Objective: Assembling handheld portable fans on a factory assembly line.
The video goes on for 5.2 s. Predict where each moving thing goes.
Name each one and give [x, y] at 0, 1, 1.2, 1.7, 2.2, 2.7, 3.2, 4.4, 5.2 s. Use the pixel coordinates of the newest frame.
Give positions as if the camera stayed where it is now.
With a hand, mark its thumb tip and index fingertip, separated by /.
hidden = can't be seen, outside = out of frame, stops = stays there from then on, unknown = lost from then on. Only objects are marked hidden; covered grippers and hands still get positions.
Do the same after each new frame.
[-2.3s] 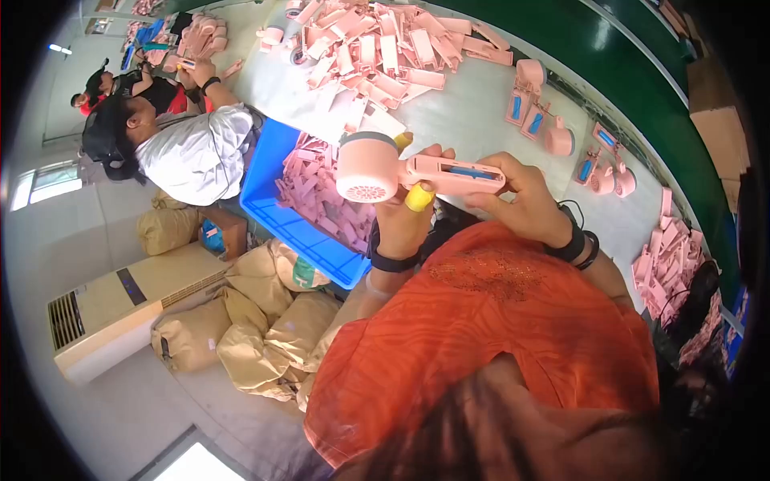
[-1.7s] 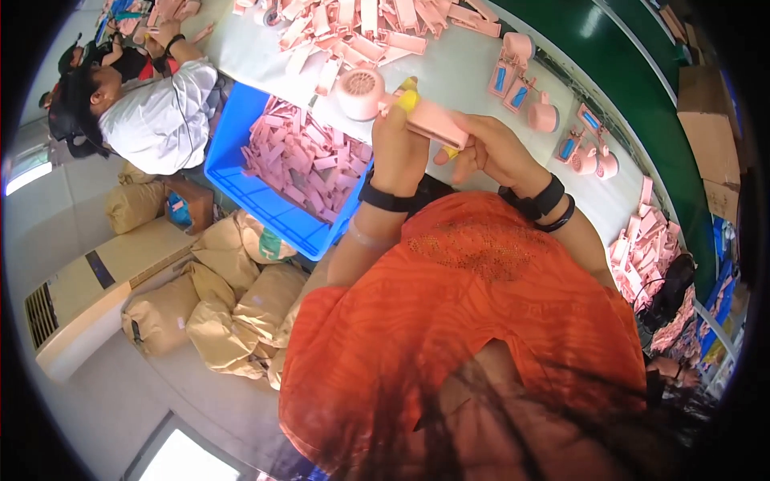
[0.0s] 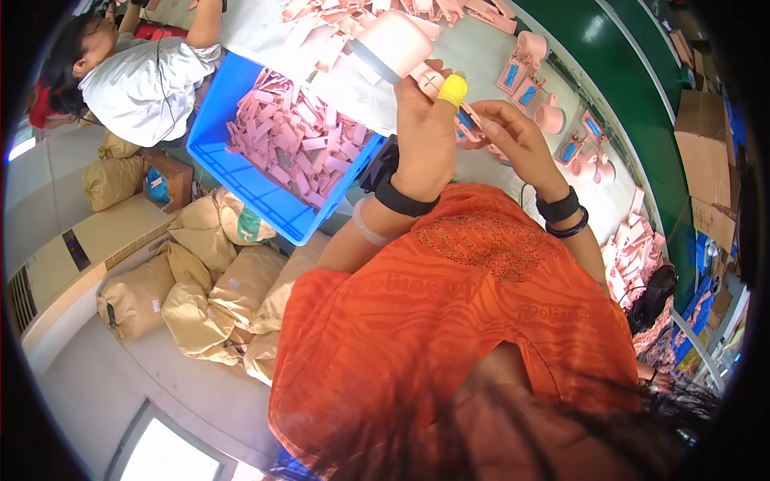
pink handheld fan with blue battery: [427, 82] [441, 71] [442, 70] [440, 75] [440, 80] [435, 77] [455, 76] [458, 65] [510, 56]
pink plastic handle cover: [462, 111] [479, 100] [480, 99] [477, 107] [473, 115] [466, 111] [475, 114] [480, 105] [514, 97]
left hand: [454, 83]/[434, 63] [467, 89]/[450, 41] [465, 86]/[451, 40] [455, 83]/[445, 50] [459, 94]/[447, 61] [442, 66]/[450, 52] [461, 70]/[469, 56] [482, 58]/[472, 45] [523, 42]/[514, 35]
right hand: [488, 123]/[469, 110] [504, 128]/[488, 102] [503, 130]/[490, 103] [493, 127]/[478, 104] [487, 142]/[475, 108] [492, 116]/[462, 128] [493, 116]/[468, 134] [485, 128]/[468, 115] [509, 121]/[485, 123]

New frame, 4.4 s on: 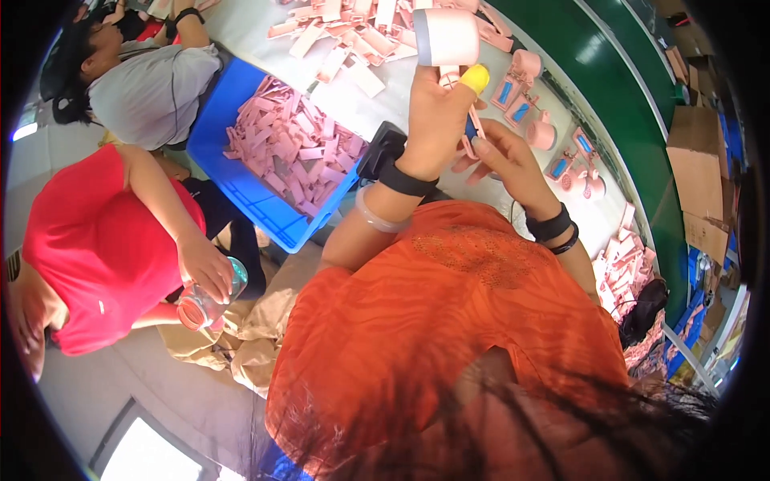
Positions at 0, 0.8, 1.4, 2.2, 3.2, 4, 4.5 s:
pink handheld fan with blue battery: [455, 82] [505, 74] [522, 80] [506, 74] [483, 86] [477, 90] [444, 92]
pink plastic handle cover: [474, 120] [507, 114] [515, 119] [507, 108] [501, 103] [506, 113] [518, 112]
left hand: [478, 76]/[469, 63] [518, 61]/[510, 54] [535, 72]/[539, 69] [513, 62]/[521, 65] [480, 58]/[504, 59] [480, 63]/[502, 61] [442, 61]/[462, 58]
right hand: [478, 142]/[462, 130] [501, 136]/[479, 138] [515, 141]/[492, 149] [499, 134]/[482, 140] [509, 139]/[503, 121] [521, 134]/[500, 126] [536, 124]/[520, 117]

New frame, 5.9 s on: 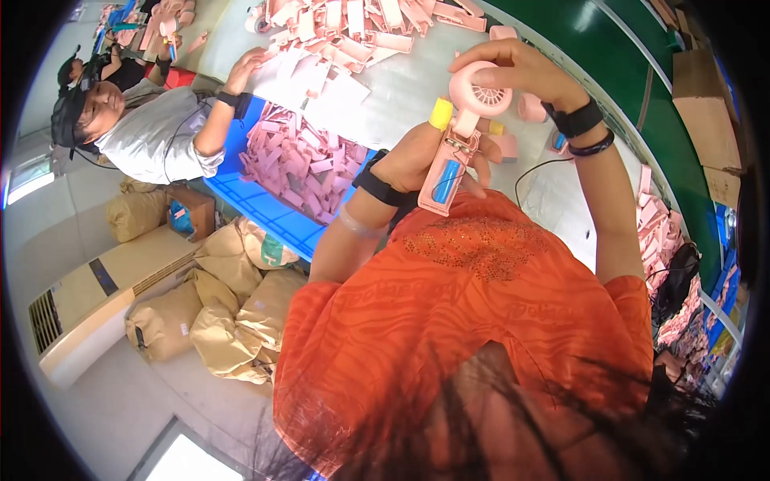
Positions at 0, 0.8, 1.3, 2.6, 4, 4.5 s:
pink handheld fan with blue battery: [462, 135] [460, 134] [458, 135] [357, 135] [339, 153] [353, 154]
left hand: [441, 92]/[500, 130] [462, 127]/[484, 120] [463, 122]/[482, 115] [325, 109]/[340, 100] [303, 145]/[318, 131] [315, 149]/[327, 138]
right hand: [477, 77]/[456, 70] [470, 83]/[457, 78] [462, 89]/[451, 80] [479, 99]/[477, 100] [438, 111]/[429, 92] [436, 110]/[433, 99]

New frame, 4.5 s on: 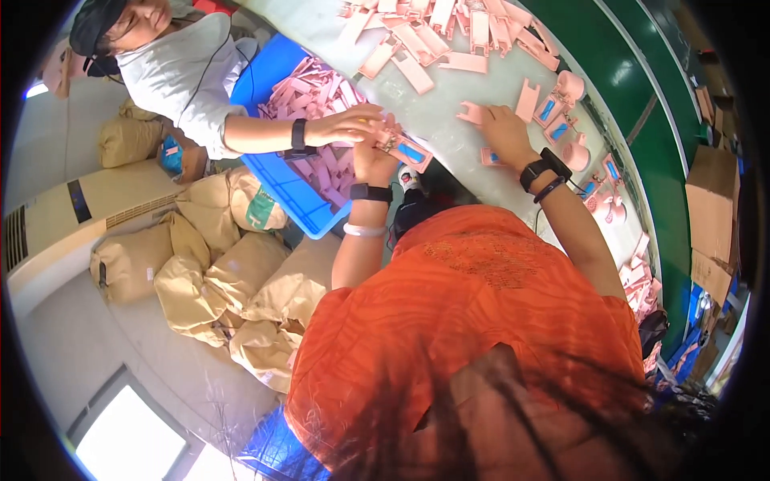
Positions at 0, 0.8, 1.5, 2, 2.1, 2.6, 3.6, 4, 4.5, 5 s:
pink handheld fan with blue battery: [391, 141] outside outside outside outside outside outside hidden hidden hidden
pink handheld fan with blue battery: [558, 99] [558, 99] [558, 99] [558, 99] [558, 99] [558, 99] [558, 99] [562, 96] [583, 94] [568, 133]
pink plastic handle cover: [479, 115] [480, 118] [478, 116] [478, 116] [478, 118] [478, 113] [500, 118] stops
left hand: [356, 124]/[372, 117] [384, 104]/[405, 108] [429, 115]/[445, 118] [429, 114]/[445, 119] [429, 115]/[445, 120] [426, 115]/[440, 119] [422, 113]/[437, 124] [449, 113]/[460, 117] [513, 97]/[514, 82] [532, 138]/[535, 124]
right hand: [486, 125]/[486, 115] [485, 125]/[486, 113] [483, 128]/[487, 114] [482, 128]/[487, 113] [482, 129]/[487, 115] [486, 124]/[486, 114] [546, 112]/[552, 97] [557, 77]/[579, 74] [560, 85]/[566, 69] [578, 106]/[558, 83]

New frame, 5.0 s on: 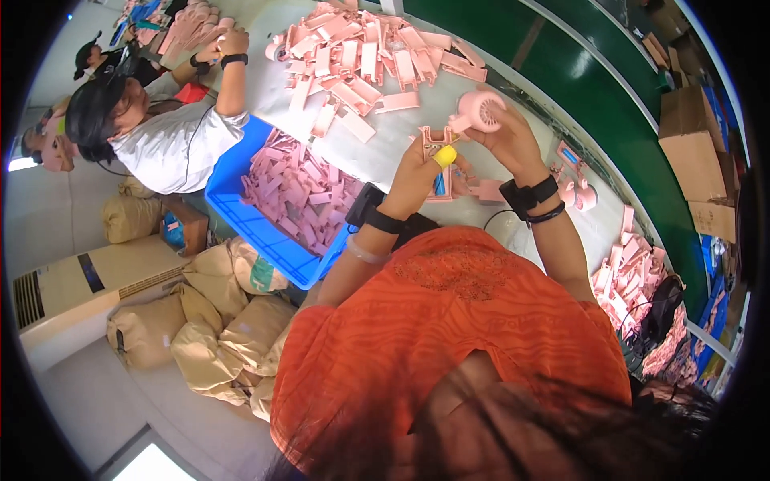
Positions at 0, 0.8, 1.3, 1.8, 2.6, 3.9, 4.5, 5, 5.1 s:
pink handheld fan with blue battery: [455, 138] [444, 163] [437, 173] [425, 161] [412, 159] [370, 165] [381, 160] stops
pink plastic handle cover: [431, 144] [431, 144] hidden hidden hidden [438, 141] [439, 143] [402, 156] [403, 153]
left hand: [453, 154]/[458, 140] [456, 179]/[456, 164] [411, 131]/[451, 136] [406, 134]/[418, 128] [396, 140]/[405, 136] [339, 154]/[349, 146] [349, 147]/[360, 139] stops
right hand: [493, 107]/[474, 93] [449, 133]/[432, 115] [428, 133]/[422, 121] [455, 161]/[445, 145] [423, 180]/[420, 155] [436, 157]/[439, 138] [434, 155]/[437, 139] [402, 180]/[402, 149] [402, 179]/[401, 148]

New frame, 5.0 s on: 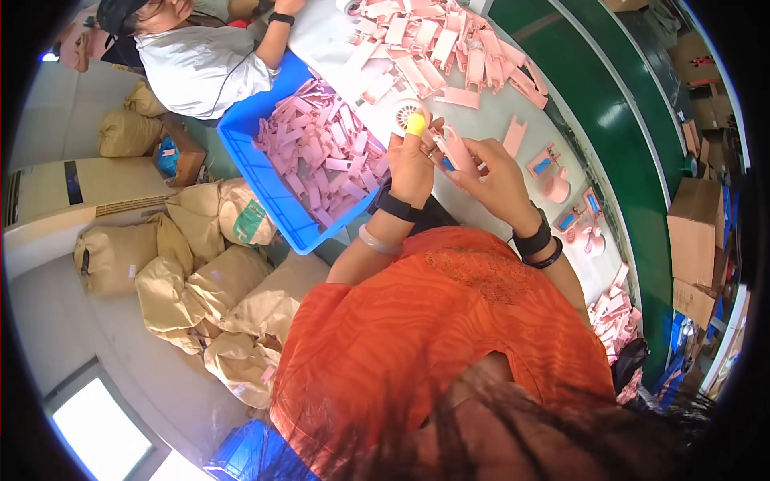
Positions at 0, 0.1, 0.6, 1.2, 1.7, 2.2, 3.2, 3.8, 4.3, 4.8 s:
pink handheld fan with blue battery: [431, 141] [431, 142] [433, 142] [437, 133] [438, 128] [438, 127] [432, 132] [429, 135] [435, 146] [416, 153]
pink plastic handle cover: [457, 150] [459, 148] [455, 151] [456, 155] [458, 151] [463, 147] [463, 153] [464, 157] [473, 170] [458, 174]
left hand: [414, 121]/[418, 115] [418, 122]/[419, 116] [423, 123]/[425, 110] [442, 131]/[424, 105] [439, 120]/[426, 108] [437, 120]/[430, 95] [433, 128]/[428, 97] [433, 133]/[414, 90] [437, 145]/[431, 95] [403, 145]/[420, 104]
right hand: [457, 175]/[465, 144] [458, 174]/[464, 143] [456, 178]/[460, 144] [456, 172]/[465, 142] [477, 153]/[461, 163] [466, 171]/[465, 151] [474, 175]/[468, 156] [483, 178]/[472, 162] [487, 190]/[485, 169] [473, 199]/[480, 169]

